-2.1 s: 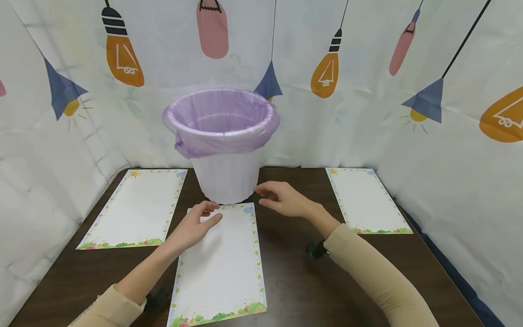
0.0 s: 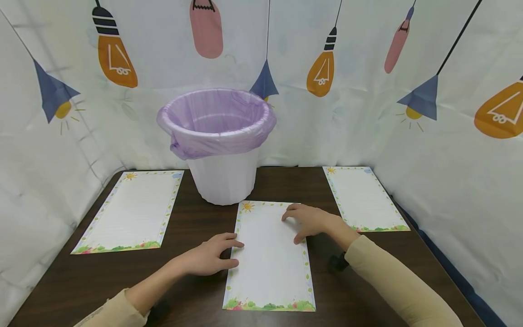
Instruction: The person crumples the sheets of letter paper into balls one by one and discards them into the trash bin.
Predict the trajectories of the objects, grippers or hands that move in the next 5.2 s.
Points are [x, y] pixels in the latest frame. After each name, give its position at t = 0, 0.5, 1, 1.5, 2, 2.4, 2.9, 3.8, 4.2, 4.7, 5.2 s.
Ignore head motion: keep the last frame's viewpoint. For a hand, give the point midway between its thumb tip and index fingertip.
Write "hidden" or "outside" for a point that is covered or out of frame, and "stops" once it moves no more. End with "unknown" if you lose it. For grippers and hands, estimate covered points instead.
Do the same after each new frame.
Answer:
white letter paper with colorful border: [270, 251] [279, 233] [277, 231] [275, 226] [274, 224] [274, 223] [271, 223] [266, 219] [271, 222] [271, 230] [269, 235]
left hand: [231, 258] [240, 258] [236, 248] [234, 239] [235, 241] [234, 241] [234, 241] [233, 241] [231, 242] [226, 242] [222, 234]
right hand: [280, 234] [295, 223] [299, 214] [299, 210] [297, 211] [294, 206] [288, 203] [283, 197] [287, 197] [290, 203] [288, 210]

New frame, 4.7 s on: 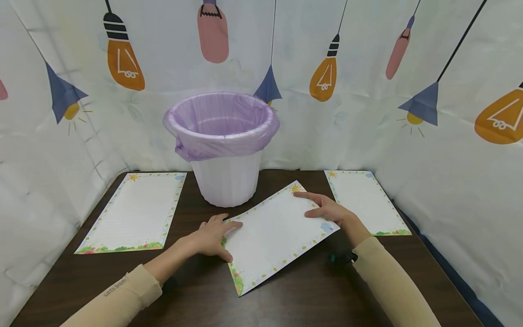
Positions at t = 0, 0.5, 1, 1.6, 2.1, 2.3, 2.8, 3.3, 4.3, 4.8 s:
white letter paper with colorful border: [274, 233] [271, 238] [268, 242] [268, 228] [266, 232] [264, 233] [262, 236] [259, 240] stops
left hand: [228, 244] [225, 236] [220, 239] [214, 225] [212, 228] [212, 228] [215, 229] [224, 229] [236, 230] [236, 230]
right hand: [292, 206] [290, 213] [292, 216] [298, 209] [301, 203] [298, 203] [288, 210] [269, 225] [257, 217] [253, 220]

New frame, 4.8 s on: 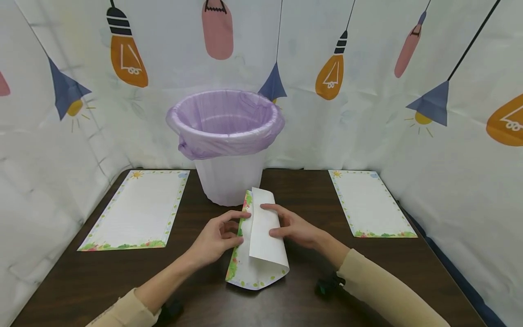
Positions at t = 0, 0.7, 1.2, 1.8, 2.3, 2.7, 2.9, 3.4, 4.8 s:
white letter paper with colorful border: [261, 240] [259, 238] [264, 236] [260, 232] [257, 227] [256, 227] [256, 230] [257, 228] [262, 219]
left hand: [238, 230] [230, 217] [245, 229] [244, 225] [239, 220] [238, 220] [239, 221] [244, 220] [253, 219]
right hand: [256, 220] [259, 221] [257, 214] [262, 204] [263, 212] [260, 229] [259, 233] stops

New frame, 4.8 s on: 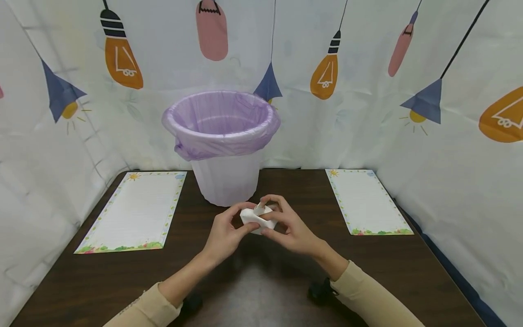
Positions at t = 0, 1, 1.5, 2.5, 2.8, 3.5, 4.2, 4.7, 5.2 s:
white letter paper with colorful border: [258, 219] [260, 207] [259, 206] [258, 207] [259, 206] [256, 205] [258, 208] [258, 203] [256, 203]
left hand: [250, 219] [246, 203] [243, 201] [245, 206] [248, 205] [244, 202] [251, 202] stops
right hand: [252, 230] [259, 210] [258, 211] [256, 210] [257, 208] [253, 204] [254, 210] [256, 204] [254, 204]

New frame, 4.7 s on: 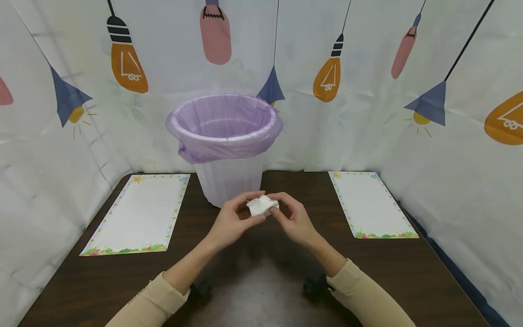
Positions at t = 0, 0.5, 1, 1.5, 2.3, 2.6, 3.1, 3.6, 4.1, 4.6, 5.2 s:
white letter paper with colorful border: [261, 206] [259, 206] [258, 208] [258, 201] [262, 198] [263, 199] [264, 202] [264, 202] [265, 201] [269, 201] [286, 188]
left hand: [256, 207] [255, 208] [251, 206] [249, 202] [252, 201] [253, 202] [256, 205] [249, 200] [251, 199] [253, 200] [217, 169]
right hand: [259, 207] [257, 207] [255, 207] [257, 202] [260, 197] [261, 197] [261, 198] [260, 202] [259, 201] [263, 200] [280, 186]

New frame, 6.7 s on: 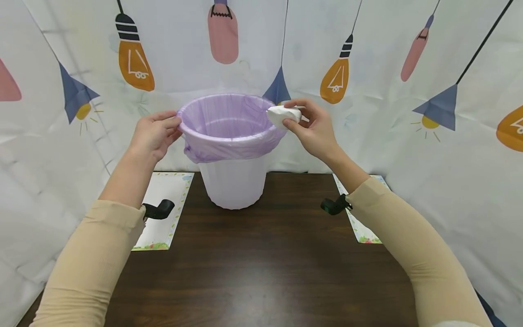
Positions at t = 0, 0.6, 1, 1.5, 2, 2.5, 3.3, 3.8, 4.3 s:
white letter paper with colorful border: [283, 115] [262, 111] [252, 116] hidden hidden hidden hidden hidden hidden
white letter paper with colorful border: [152, 208] [152, 208] [152, 208] [152, 208] [152, 208] [152, 208] [150, 208] [157, 216] [164, 226]
left hand: [170, 114] [173, 114] [173, 115] [168, 115] [162, 150] [151, 183] [145, 212] [148, 222] [156, 227]
right hand: [277, 114] [253, 107] [242, 111] [246, 106] [275, 123] [290, 163] unknown

